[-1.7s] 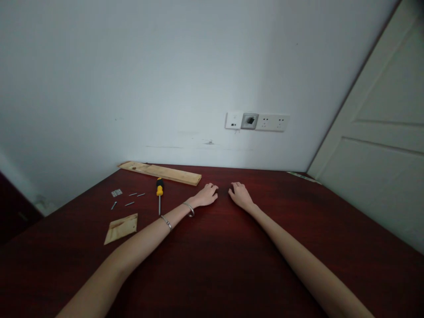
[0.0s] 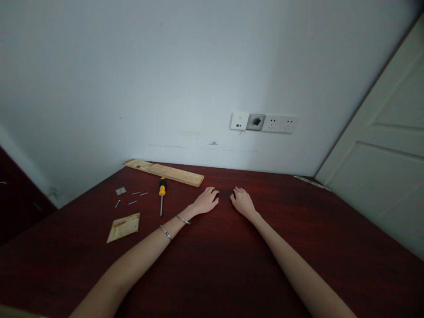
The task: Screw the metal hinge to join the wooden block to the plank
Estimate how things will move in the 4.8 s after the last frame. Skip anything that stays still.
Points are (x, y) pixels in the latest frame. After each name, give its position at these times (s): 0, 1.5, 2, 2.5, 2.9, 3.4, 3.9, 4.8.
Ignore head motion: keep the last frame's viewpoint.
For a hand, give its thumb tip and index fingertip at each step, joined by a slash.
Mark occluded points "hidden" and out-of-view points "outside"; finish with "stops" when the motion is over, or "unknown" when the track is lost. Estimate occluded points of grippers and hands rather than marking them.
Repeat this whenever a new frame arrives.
long wooden plank: (166, 172) (169, 171) (169, 172) (170, 169) (184, 171) (231, 205) (237, 224) (232, 222)
right hand: (233, 194)/(233, 192) (192, 186)/(193, 175) (193, 186)/(194, 179) (195, 185)/(198, 179) (211, 198)/(216, 186) unknown

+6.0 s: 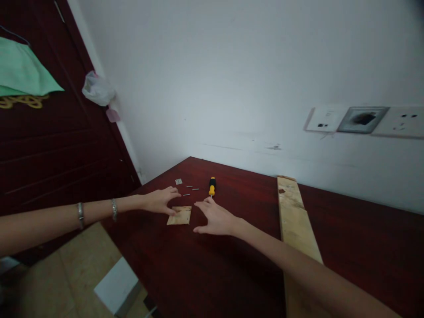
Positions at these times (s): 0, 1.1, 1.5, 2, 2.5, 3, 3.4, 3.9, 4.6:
small wooden block: (180, 216) (207, 201) (261, 199) (271, 212) (268, 218) stops
left hand: (177, 215)/(182, 198) (197, 207)/(201, 196) (248, 206)/(253, 190) (257, 217)/(263, 201) (254, 224)/(259, 209) (255, 224)/(258, 210) (257, 223)/(262, 210) stops
right hand: (196, 232)/(194, 205) (212, 214)/(214, 184) (268, 216)/(272, 180) (278, 229)/(283, 193) (278, 236)/(280, 198) (292, 246)/(291, 206) stops

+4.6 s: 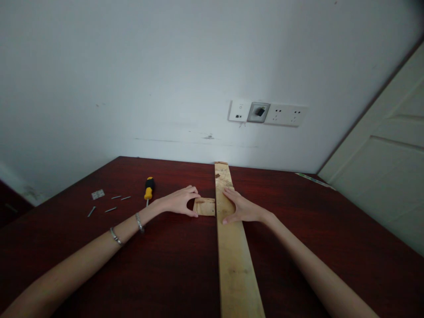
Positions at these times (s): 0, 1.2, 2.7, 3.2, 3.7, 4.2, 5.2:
metal hinge: (98, 194) (98, 194) (102, 192) (166, 158) (212, 176) (215, 185) (216, 184)
left hand: (197, 217)/(202, 199) (98, 197)/(93, 196) (107, 192)/(104, 189) (167, 164)/(168, 156) (210, 184)/(215, 173) (214, 193)/(218, 181) (215, 192)/(219, 177)
right hand: (225, 224)/(222, 190) (216, 198)/(213, 189) (225, 198)/(221, 190) (223, 185)/(219, 178) (220, 176)/(218, 173) (216, 184)/(217, 184) (216, 182)/(216, 180)

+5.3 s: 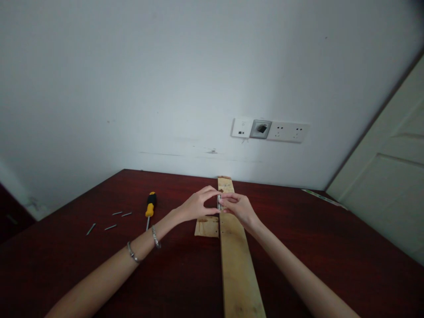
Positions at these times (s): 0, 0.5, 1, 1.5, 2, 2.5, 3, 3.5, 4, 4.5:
left hand: (220, 212)/(224, 195) (222, 214)/(227, 197) (220, 211)/(224, 193) (218, 209)/(221, 193) (217, 201)/(217, 196) (221, 197)/(222, 197) (216, 197)/(217, 198) (219, 196)/(219, 197) (222, 199)/(222, 200) (221, 217)/(229, 190)
right hand: (219, 200)/(220, 198) (217, 202)/(219, 200) (220, 199)/(220, 197) (222, 196)/(222, 197) (224, 194)/(224, 196) (220, 197)/(220, 198) (241, 181)/(237, 186) (223, 198)/(222, 200) (224, 202)/(222, 207) (226, 200)/(227, 206)

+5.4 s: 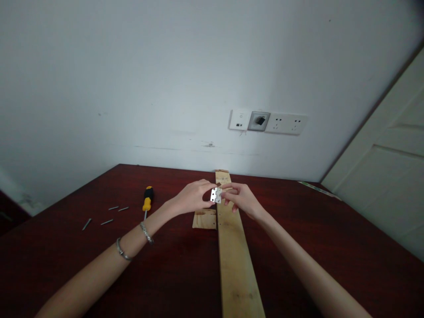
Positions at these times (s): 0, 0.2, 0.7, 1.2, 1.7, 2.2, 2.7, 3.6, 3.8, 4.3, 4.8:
metal hinge: (216, 195) (216, 194) (216, 196) (216, 208) (218, 219) stops
left hand: (213, 203)/(221, 190) (213, 203)/(220, 191) (214, 203)/(220, 194) (217, 216)/(217, 205) (216, 228)/(216, 217) (216, 230)/(217, 217) (215, 231)/(218, 216) (216, 231)/(218, 216) (215, 231)/(218, 216) (215, 232)/(219, 213) (215, 233)/(219, 211)
right hand: (221, 195)/(220, 190) (220, 200)/(218, 186) (217, 205)/(216, 191) (219, 216)/(217, 203) (221, 227)/(218, 214) (222, 227)/(220, 214) stops

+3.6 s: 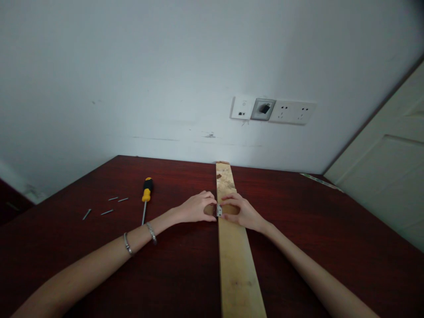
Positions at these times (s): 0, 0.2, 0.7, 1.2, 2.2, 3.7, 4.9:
metal screw: (123, 200) (123, 200) (123, 200) (123, 200) (123, 200) hidden (164, 191)
left hand: (215, 222)/(217, 207) (215, 222)/(218, 207) (215, 222)/(218, 204) (214, 223)/(219, 202) (214, 223)/(220, 200) (149, 186)/(151, 186) (162, 192)/(162, 194)
right hand: (223, 216)/(220, 207) (223, 216)/(220, 207) (223, 216)/(220, 207) (223, 216)/(220, 207) (224, 217)/(220, 207) (232, 202)/(229, 202) (232, 195)/(230, 194)

